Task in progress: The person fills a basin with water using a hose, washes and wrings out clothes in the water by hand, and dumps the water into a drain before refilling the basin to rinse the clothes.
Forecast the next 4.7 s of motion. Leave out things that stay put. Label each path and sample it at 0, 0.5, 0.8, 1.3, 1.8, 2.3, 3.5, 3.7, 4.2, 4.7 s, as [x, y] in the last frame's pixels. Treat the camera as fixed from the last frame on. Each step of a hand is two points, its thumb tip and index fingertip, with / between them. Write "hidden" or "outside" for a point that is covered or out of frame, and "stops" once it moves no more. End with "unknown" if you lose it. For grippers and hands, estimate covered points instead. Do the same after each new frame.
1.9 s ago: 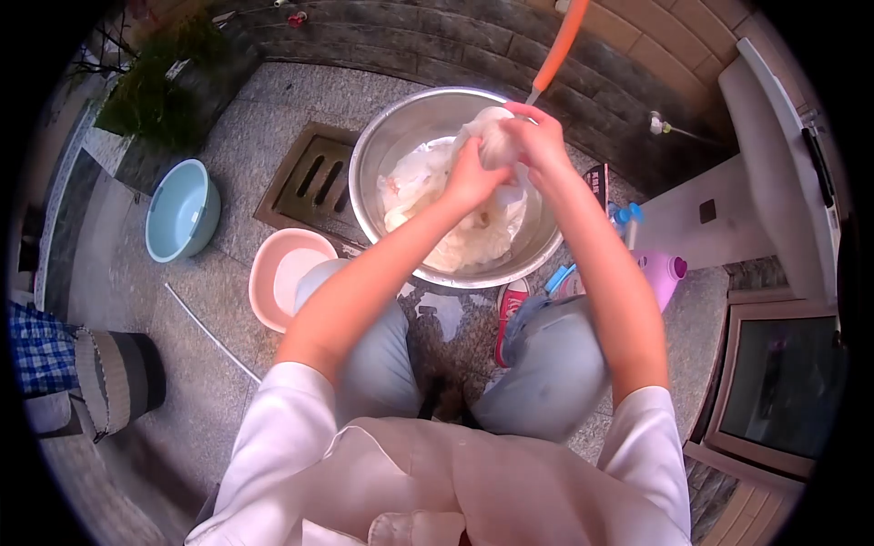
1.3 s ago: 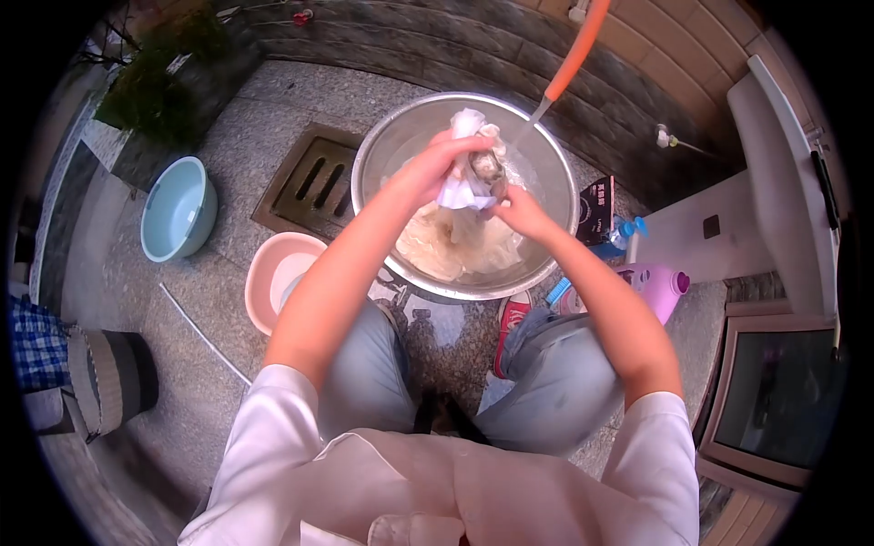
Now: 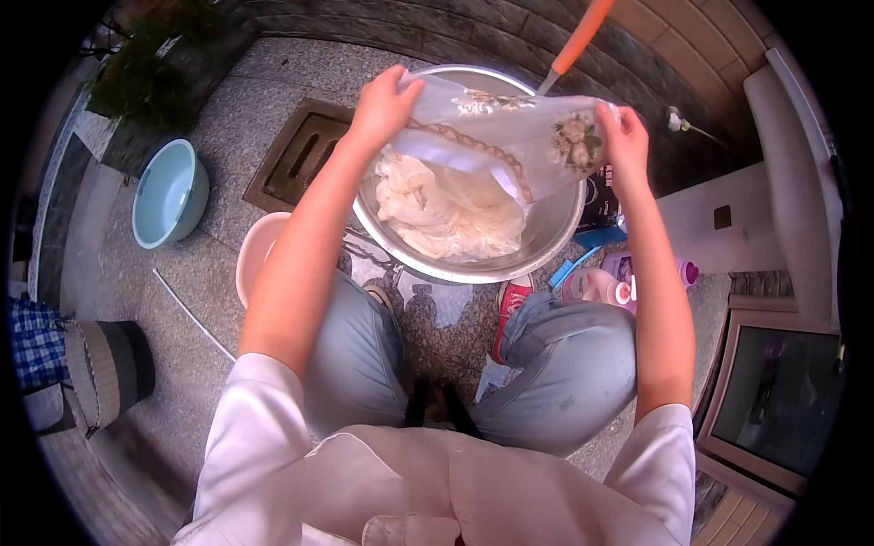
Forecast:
sheer white embroidered cloth: [475, 164] [453, 197] [463, 186] [478, 186] [514, 178] [518, 170] [456, 186] [446, 180] stops
left hand: [420, 82]/[408, 84] [457, 109]/[466, 116] [481, 101]/[459, 93] [485, 118]/[486, 93] [497, 138]/[492, 134] [465, 111]/[453, 89] [388, 123]/[384, 95] [483, 198]/[478, 165] [475, 191]/[494, 172] [460, 204]/[471, 190]
right hand: [600, 107]/[600, 120] [482, 165]/[487, 143] [515, 125]/[515, 125] [520, 111]/[530, 104] [664, 78]/[664, 67] [709, 120]/[711, 114] [550, 153]/[549, 150] [484, 160]/[488, 153] [474, 220]/[478, 203] [465, 237]/[470, 208]

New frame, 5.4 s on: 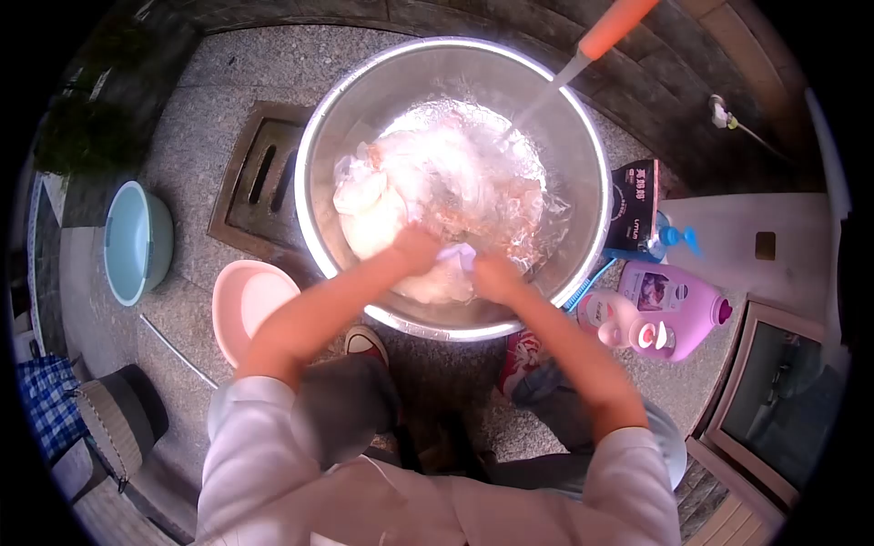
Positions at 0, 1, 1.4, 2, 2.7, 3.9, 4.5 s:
sheer white embroidered cloth: [434, 207] [431, 213] [437, 199] [447, 240] [446, 241] [441, 220] [383, 246]
left hand: [444, 254]/[426, 237] [407, 234]/[436, 210] [432, 235]/[432, 207] [439, 186]/[450, 174] unknown
right hand: [477, 274]/[472, 266] [467, 242]/[463, 232] [455, 233]/[462, 217] [532, 218]/[522, 214] unknown

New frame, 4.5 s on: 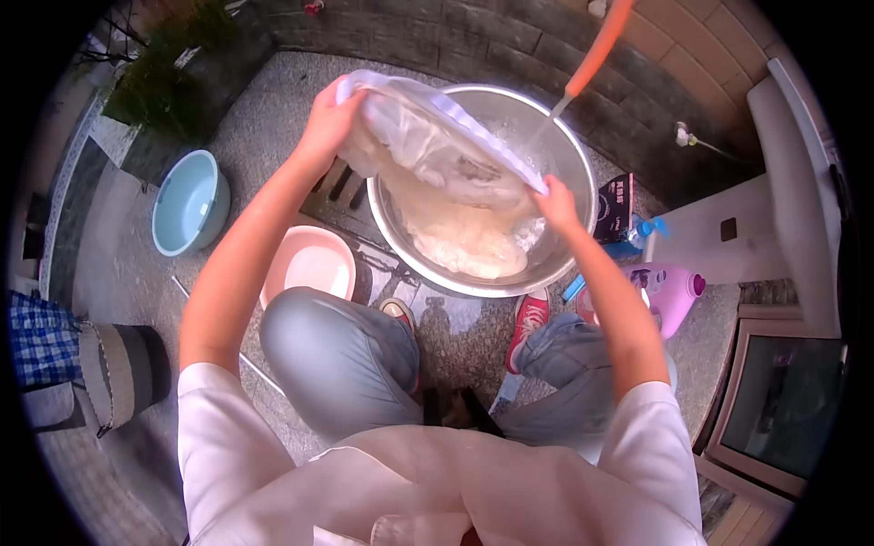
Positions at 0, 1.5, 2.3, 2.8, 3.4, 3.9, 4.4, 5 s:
sheer white embroidered cloth: [448, 184] [443, 190] [509, 88] [470, 194] [470, 199] [457, 210] [460, 208] [452, 207]
left hand: [367, 91]/[376, 87] [442, 123]/[451, 129] [370, 26]/[388, 5] [420, 129]/[430, 122] [459, 239]/[458, 236] [484, 216]/[467, 194] [281, 239]/[276, 234] [292, 309]/[290, 300]
right hand: [528, 186]/[542, 186] [464, 216]/[472, 200] [703, 34]/[684, 19] [545, 175]/[543, 181] [486, 246]/[487, 240] [465, 231]/[467, 207] [471, 251]/[473, 240] [467, 257]/[469, 248]

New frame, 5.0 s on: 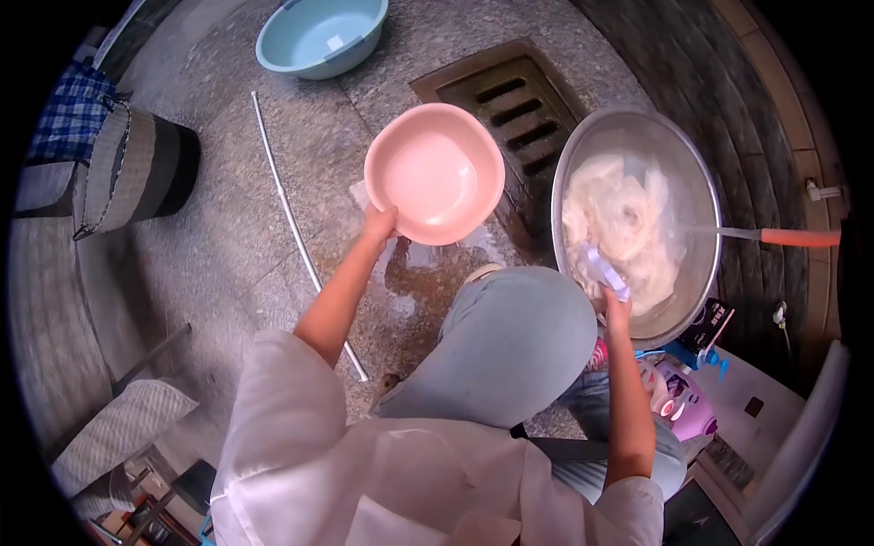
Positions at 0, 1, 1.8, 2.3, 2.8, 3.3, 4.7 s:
sheer white embroidered cloth: [621, 235] [639, 237] [658, 280] [655, 277] [654, 248] stops
pink plastic basin: [434, 173] [494, 55] [694, 203] [699, 226] [693, 197] [539, 34] [435, 118]
left hand: [397, 212]/[397, 199] [445, 87]/[431, 47] [678, 205]/[671, 200] [679, 227]/[675, 220] [660, 202]/[655, 192] [504, 71]/[486, 47] [421, 164]/[422, 156]
right hand: [603, 286]/[607, 277] [590, 296]/[602, 287] [597, 303]/[611, 289] [604, 293]/[618, 284] [797, 295]/[799, 288] unknown

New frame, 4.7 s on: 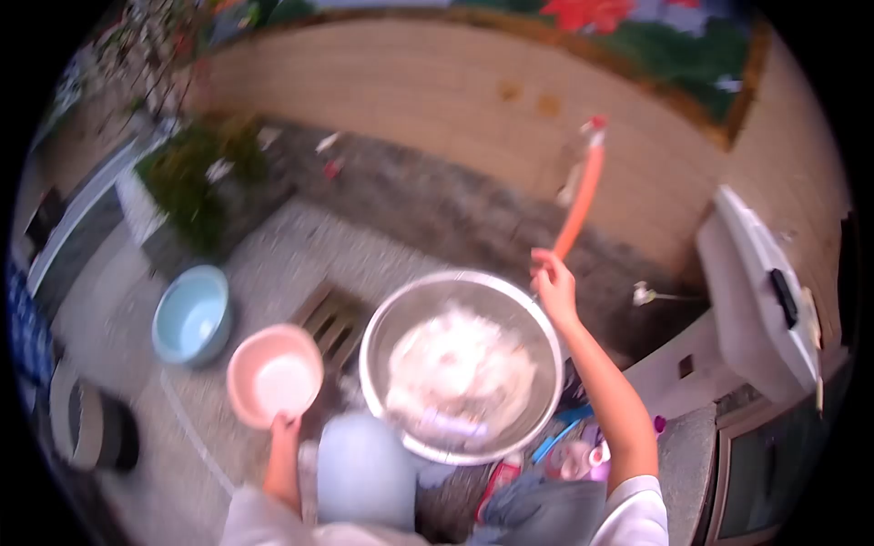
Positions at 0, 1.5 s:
pink plastic basin: [276, 375] [309, 410]
left hand: [280, 410]/[281, 404] [319, 451]/[329, 451]
right hand: [540, 274]/[534, 256] [446, 427]/[438, 417]

